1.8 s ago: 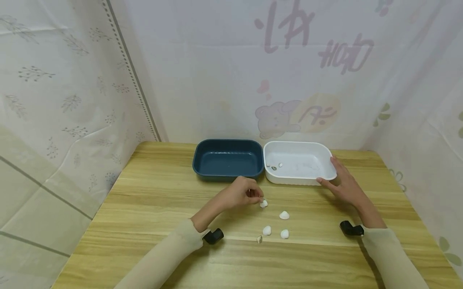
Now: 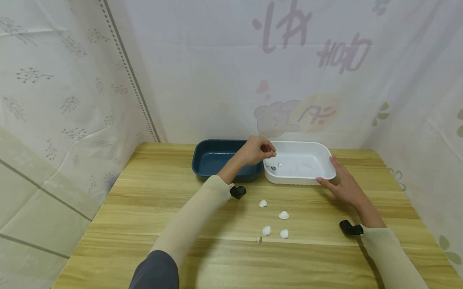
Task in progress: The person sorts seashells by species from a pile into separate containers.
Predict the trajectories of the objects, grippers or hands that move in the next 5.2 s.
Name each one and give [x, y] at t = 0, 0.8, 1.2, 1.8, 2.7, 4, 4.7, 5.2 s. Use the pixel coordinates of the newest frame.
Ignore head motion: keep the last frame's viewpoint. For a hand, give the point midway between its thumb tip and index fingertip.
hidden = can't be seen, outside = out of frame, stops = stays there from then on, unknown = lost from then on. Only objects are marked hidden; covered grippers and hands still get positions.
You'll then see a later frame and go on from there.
small tan spiral shell: [260, 239] [260, 239] [260, 239] [260, 239] [260, 239] [258, 240] [259, 240] [259, 229]
left hand: [270, 155] [270, 150] [271, 147] [268, 154] [258, 186] [254, 245] [255, 244] [255, 232]

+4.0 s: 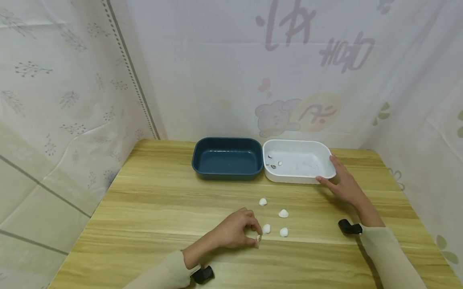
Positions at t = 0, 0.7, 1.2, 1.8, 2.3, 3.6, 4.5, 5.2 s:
small tan spiral shell: [258, 238] [259, 239] [259, 227] [263, 204] [269, 187] [283, 158] [288, 155] [287, 174]
left hand: [254, 243] [255, 242] [255, 230] [259, 207] [266, 190] [281, 161] stops

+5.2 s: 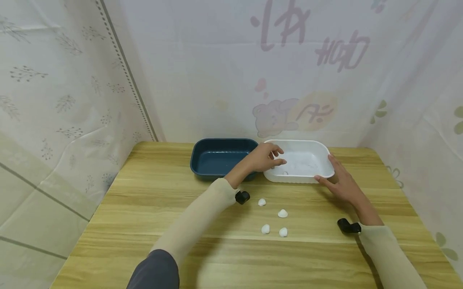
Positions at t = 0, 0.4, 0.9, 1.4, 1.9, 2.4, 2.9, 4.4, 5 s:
white clam shell: [262, 202] [262, 202] [262, 202] [262, 202] [262, 202] [262, 204] [263, 205] [255, 181] [245, 165]
left hand: [280, 159] [275, 163] [269, 175] [263, 190] [259, 203] [258, 206] [259, 207] [251, 183] [241, 167]

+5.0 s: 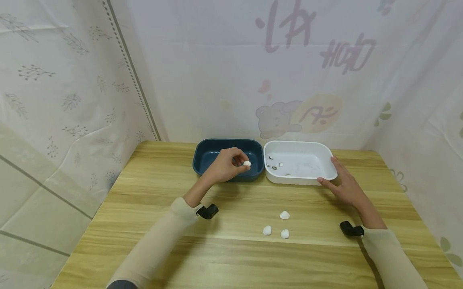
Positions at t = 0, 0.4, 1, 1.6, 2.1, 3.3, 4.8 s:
white clam shell: [247, 164] [243, 154] [240, 147] [231, 164] stops
left hand: [243, 166] [239, 156] [236, 149] [233, 148] [237, 152] [251, 188] [264, 236]

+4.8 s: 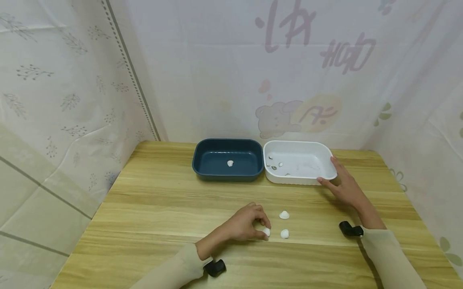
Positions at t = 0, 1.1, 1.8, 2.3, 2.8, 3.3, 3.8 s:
white clam shell: [267, 232] [261, 212] [253, 188] [249, 175] [245, 162] [245, 154] [244, 150]
left hand: [263, 236] [257, 216] [249, 192] [246, 179] [242, 165] [242, 156] [241, 152]

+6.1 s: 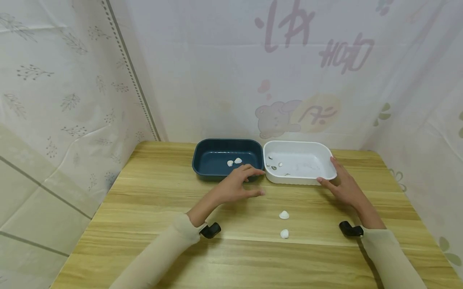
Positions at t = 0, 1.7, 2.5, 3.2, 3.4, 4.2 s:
white clam shell: [284, 234] [285, 234] [283, 235] [276, 219] [273, 211] [260, 178]
left hand: [259, 185] [281, 238] [279, 240] [271, 223] [268, 216] [256, 181]

